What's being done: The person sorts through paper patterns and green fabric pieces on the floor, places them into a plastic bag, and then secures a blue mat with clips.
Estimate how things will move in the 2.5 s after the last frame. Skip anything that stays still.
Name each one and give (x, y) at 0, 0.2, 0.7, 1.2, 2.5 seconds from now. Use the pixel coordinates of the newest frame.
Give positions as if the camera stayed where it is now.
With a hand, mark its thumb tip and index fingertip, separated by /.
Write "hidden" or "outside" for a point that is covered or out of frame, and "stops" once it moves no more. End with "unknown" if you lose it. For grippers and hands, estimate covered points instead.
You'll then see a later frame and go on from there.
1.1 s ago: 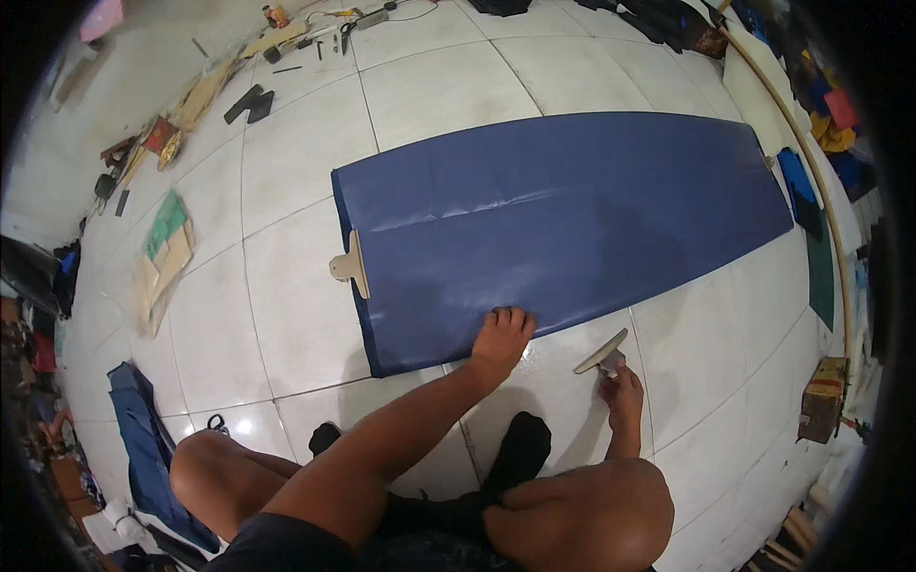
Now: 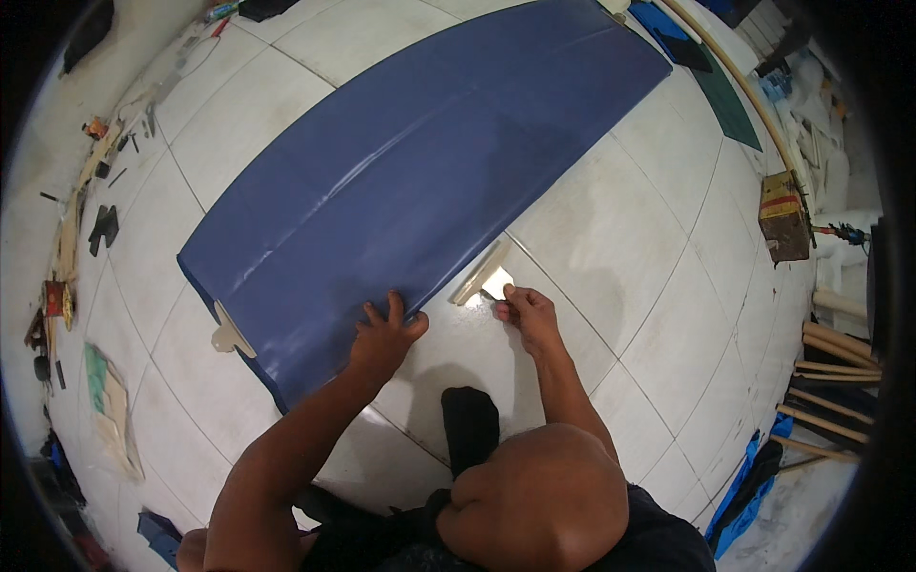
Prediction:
large metal bulldog clip: (485, 277) (479, 254) stops
left hand: (397, 333)/(416, 317) (398, 333)/(416, 308) (402, 333)/(415, 300) (276, 381)/(254, 373) (310, 383)/(307, 383)
right hand: (510, 287)/(504, 294) (500, 266)/(493, 274) (505, 264)/(512, 273) (514, 207)/(525, 208) (522, 202)/(531, 205)

